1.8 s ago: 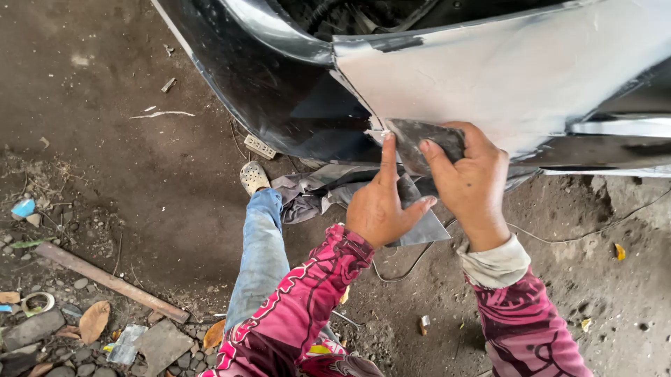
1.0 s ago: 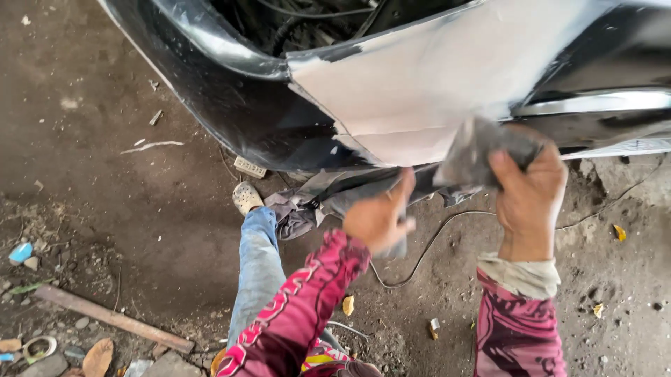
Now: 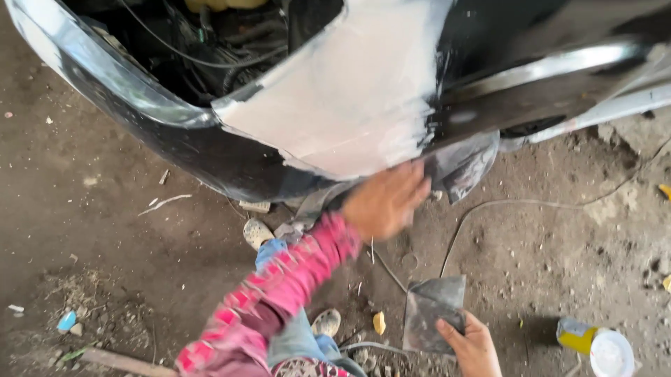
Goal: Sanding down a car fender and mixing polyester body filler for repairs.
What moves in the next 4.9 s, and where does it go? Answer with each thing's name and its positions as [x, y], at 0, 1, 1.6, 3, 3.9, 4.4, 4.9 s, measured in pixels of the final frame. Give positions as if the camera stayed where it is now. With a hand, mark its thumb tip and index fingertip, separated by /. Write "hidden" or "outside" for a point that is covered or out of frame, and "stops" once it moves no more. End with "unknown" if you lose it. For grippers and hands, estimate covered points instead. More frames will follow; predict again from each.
square metal putty spreader: [431, 323] [395, 331] [390, 330] [267, 260] [358, 250] [353, 242] [414, 226]
angular metal putty spreader: [442, 292] [409, 302] [404, 300] [289, 254] hidden hidden [327, 261]
left hand: [412, 221]/[425, 183] [435, 119]/[493, 82] [400, 107]/[386, 48] [254, 262]/[248, 255] [347, 249]/[340, 252] [332, 238]/[323, 247] [319, 264]/[308, 276]
right hand: [438, 321]/[436, 311] [403, 330]/[402, 324] [394, 329]/[394, 323] [281, 285]/[287, 258] [371, 270]/[367, 261] [372, 261]/[380, 252] [424, 236]/[425, 228]

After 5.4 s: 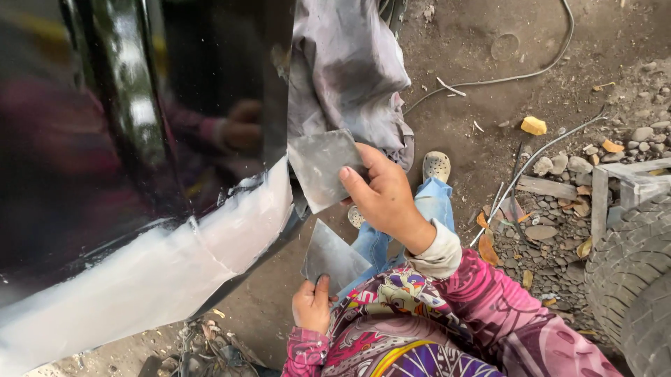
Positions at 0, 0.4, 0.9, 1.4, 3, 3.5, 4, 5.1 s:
square metal putty spreader: [325, 169] [310, 200] [320, 213] [271, 302] hidden hidden [251, 331] outside
angular metal putty spreader: [333, 260] [334, 260] [335, 277] [303, 306] hidden hidden [276, 321] outside
left hand: [325, 277]/[329, 289] [329, 272]/[330, 281] [309, 278]/[314, 263] [282, 314]/[289, 321] unknown
right hand: [342, 171]/[336, 148] [320, 201]/[321, 180] [345, 209]/[352, 211] [318, 38]/outside unknown

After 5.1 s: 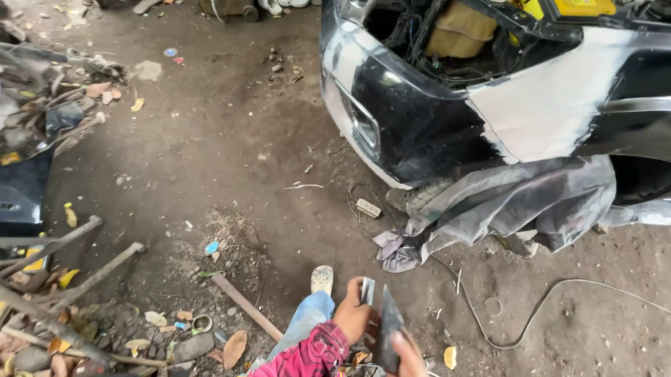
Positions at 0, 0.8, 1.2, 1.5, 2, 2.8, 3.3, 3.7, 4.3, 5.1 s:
square metal putty spreader: [390, 327] [352, 341] [363, 359] [315, 362] [296, 334] [262, 341] [239, 333] [207, 330] outside outside
angular metal putty spreader: [367, 294] [337, 361] outside [298, 368] [272, 342] [244, 308] [210, 287] [218, 310] outside outside
left hand: [370, 307]/[366, 281] [327, 324]/[340, 317] [308, 376]/[317, 370] [293, 340]/[312, 329] [265, 321]/[282, 304] [241, 312]/[258, 296] [200, 294]/[216, 277] [204, 312]/[214, 311] outside outside
right hand: [399, 332]/[384, 312] [337, 366]/[337, 364] [375, 366]/[368, 356] outside/[310, 376] [282, 345]/[282, 352] [254, 345]/[262, 337] [230, 347]/[254, 316] [194, 343]/[211, 340] outside outside

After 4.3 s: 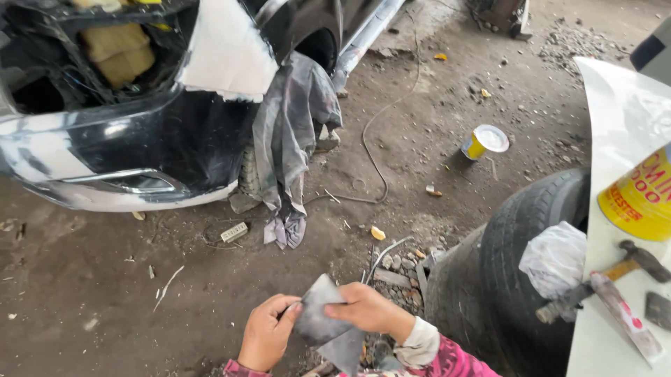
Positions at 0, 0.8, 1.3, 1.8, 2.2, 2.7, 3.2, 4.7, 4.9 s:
square metal putty spreader: [321, 309] [378, 215] [378, 220] [380, 226] [371, 233] [416, 198] [359, 276] [385, 245] [371, 266]
angular metal putty spreader: [340, 348] [363, 236] [361, 232] [344, 231] [338, 209] [384, 253] [370, 230] [347, 246] [328, 249]
left hand: [299, 307]/[301, 305] [451, 279]/[435, 244] [366, 237]/[348, 196] [332, 232]/[335, 207] [326, 216]/[342, 200] [382, 256]/[384, 239] [374, 251]/[365, 220] [344, 254]/[346, 228] [337, 259]/[330, 242]
right hand: [327, 318]/[334, 316] [390, 215]/[380, 216] [393, 221]/[377, 217] [376, 236]/[372, 205] [376, 250]/[367, 220] [414, 209]/[410, 212] [379, 281]/[361, 248] [388, 246]/[381, 232] [377, 256]/[370, 248]

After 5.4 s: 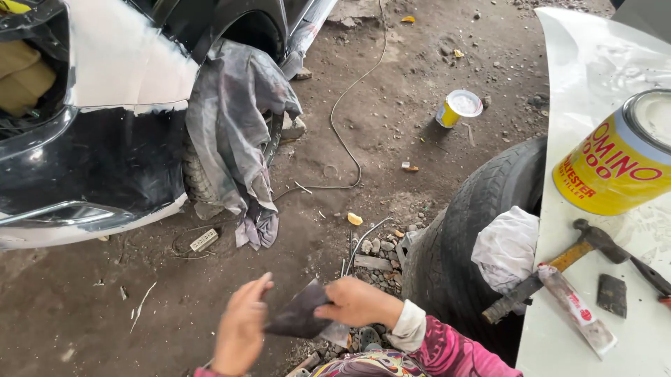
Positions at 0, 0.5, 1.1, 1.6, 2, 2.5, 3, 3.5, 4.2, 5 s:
square metal putty spreader: [331, 327] [366, 304] [359, 304] [339, 235] [296, 128] outside outside outside outside [151, 89]
angular metal putty spreader: [300, 313] [342, 269] [332, 278] [284, 215] [266, 198] [239, 165] [238, 171] [240, 169] [233, 164] [219, 169]
left hand: [248, 293]/[264, 277] [291, 321]/[288, 321] [323, 309]/[319, 292] [269, 229]/[263, 222] [259, 215]/[250, 210] [233, 178]/[230, 178] [230, 182]/[227, 181] [233, 180]/[229, 180] [226, 174]/[222, 173] [211, 181]/[206, 176]
right hand: [318, 316]/[325, 309] [362, 274]/[374, 282] [353, 276]/[344, 278] [339, 240]/[341, 234] [300, 126]/[297, 110] outside outside outside outside [149, 80]/[145, 71]

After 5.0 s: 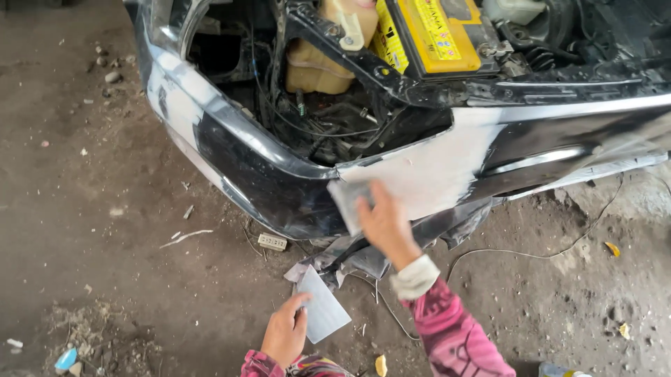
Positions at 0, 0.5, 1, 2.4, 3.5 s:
square metal putty spreader: [352, 203] [362, 289] outside outside outside
angular metal putty spreader: [321, 306] [350, 315] [400, 345] [382, 359] outside
left hand: [302, 311]/[304, 295] [340, 302]/[336, 306] [401, 330]/[402, 327] [334, 269]/[354, 241] [406, 340]/[427, 363]
right hand: [360, 198]/[366, 184] [370, 296]/[370, 284] outside/[393, 370] outside outside

